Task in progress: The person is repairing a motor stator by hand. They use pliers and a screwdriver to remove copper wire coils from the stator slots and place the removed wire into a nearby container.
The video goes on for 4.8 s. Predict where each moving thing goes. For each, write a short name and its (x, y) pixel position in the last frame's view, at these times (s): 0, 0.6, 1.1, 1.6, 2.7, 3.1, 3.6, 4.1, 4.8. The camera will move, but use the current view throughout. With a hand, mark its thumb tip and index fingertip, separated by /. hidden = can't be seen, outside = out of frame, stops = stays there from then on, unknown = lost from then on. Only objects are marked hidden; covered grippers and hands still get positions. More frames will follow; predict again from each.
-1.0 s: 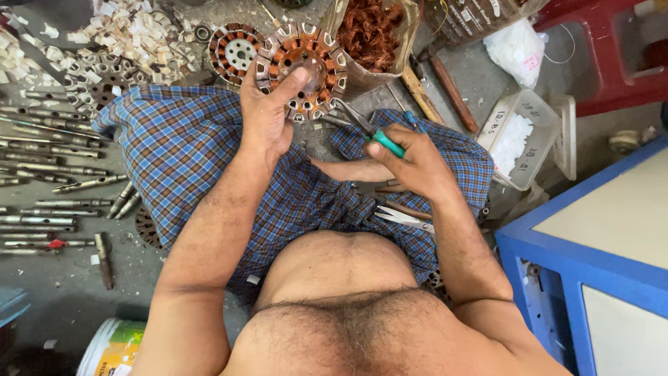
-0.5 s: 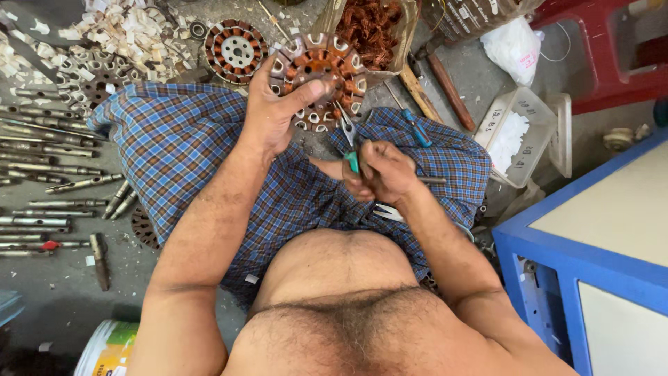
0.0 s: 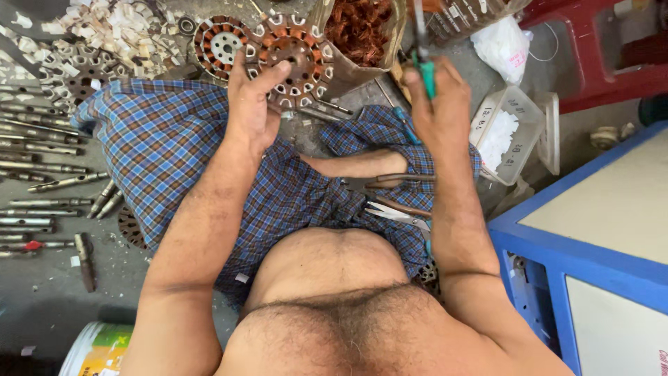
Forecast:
round motor stator with copper coils: (289, 61) (293, 67) (311, 77) (279, 52) (305, 73) (298, 66) (283, 61) (299, 70) (284, 54)
green-handled pliers: (424, 61) (366, 130) (350, 135) (412, 56) (350, 128) (406, 107) (384, 112) (358, 124) (423, 74)
copper wire coil: hidden hidden hidden hidden (325, 93) (407, 65) hidden hidden hidden
copper wire coil: hidden hidden hidden hidden hidden hidden hidden (324, 91) (428, 19)
left hand: (284, 70)/(246, 51) (288, 72)/(259, 45) (304, 85)/(279, 52) (274, 65)/(256, 47) (310, 83)/(298, 57) (294, 69)/(285, 52) (283, 66)/(271, 49) (299, 77)/(290, 60) (276, 63)/(275, 51)
right hand: (401, 81)/(405, 79) (363, 147)/(366, 145) (353, 145)/(350, 168) (407, 77)/(418, 70) (342, 146)/(354, 159) (415, 130)/(397, 135) (375, 132)/(373, 128) (352, 140)/(367, 143) (399, 104)/(395, 99)

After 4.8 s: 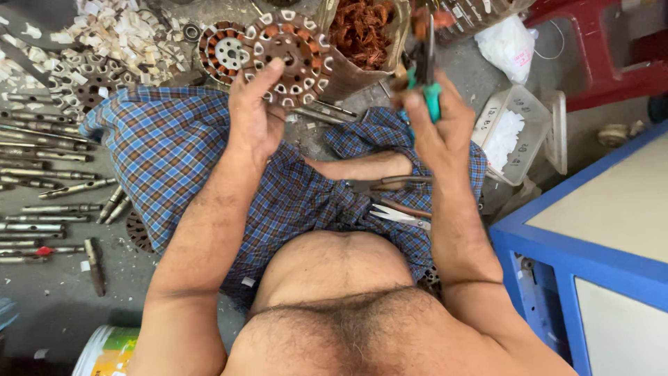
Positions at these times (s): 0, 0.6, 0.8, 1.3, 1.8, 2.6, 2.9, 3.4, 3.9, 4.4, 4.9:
round motor stator with copper coils: (286, 59) (284, 61) (287, 62) (305, 71) (311, 70) (289, 65) (288, 67) (303, 69) (290, 64) (283, 63) (292, 69)
green-handled pliers: (426, 75) (359, 129) (356, 126) (357, 126) (385, 161) (363, 129) (359, 130) (352, 126) (416, 90) (369, 121) (354, 125)
copper wire coil: hidden hidden hidden (326, 93) (383, 124) hidden hidden hidden hidden hidden hidden
copper wire coil: hidden hidden hidden hidden hidden hidden hidden (320, 96) (428, 44) hidden hidden
left hand: (278, 68)/(278, 56) (283, 67)/(276, 51) (287, 69)/(277, 53) (308, 84)/(301, 64) (308, 78)/(306, 62) (285, 68)/(277, 50) (286, 67)/(280, 52) (301, 75)/(278, 62) (286, 66)/(279, 58) (280, 68)/(279, 56) (287, 71)/(285, 60)
right hand: (402, 106)/(397, 101) (355, 148)/(362, 149) (353, 144)/(365, 149) (354, 143)/(368, 145) (401, 170)/(380, 191) (358, 146)/(368, 146) (356, 146)/(367, 147) (349, 142)/(361, 153) (409, 120)/(395, 125) (367, 141)/(366, 142) (352, 142)/(370, 149)

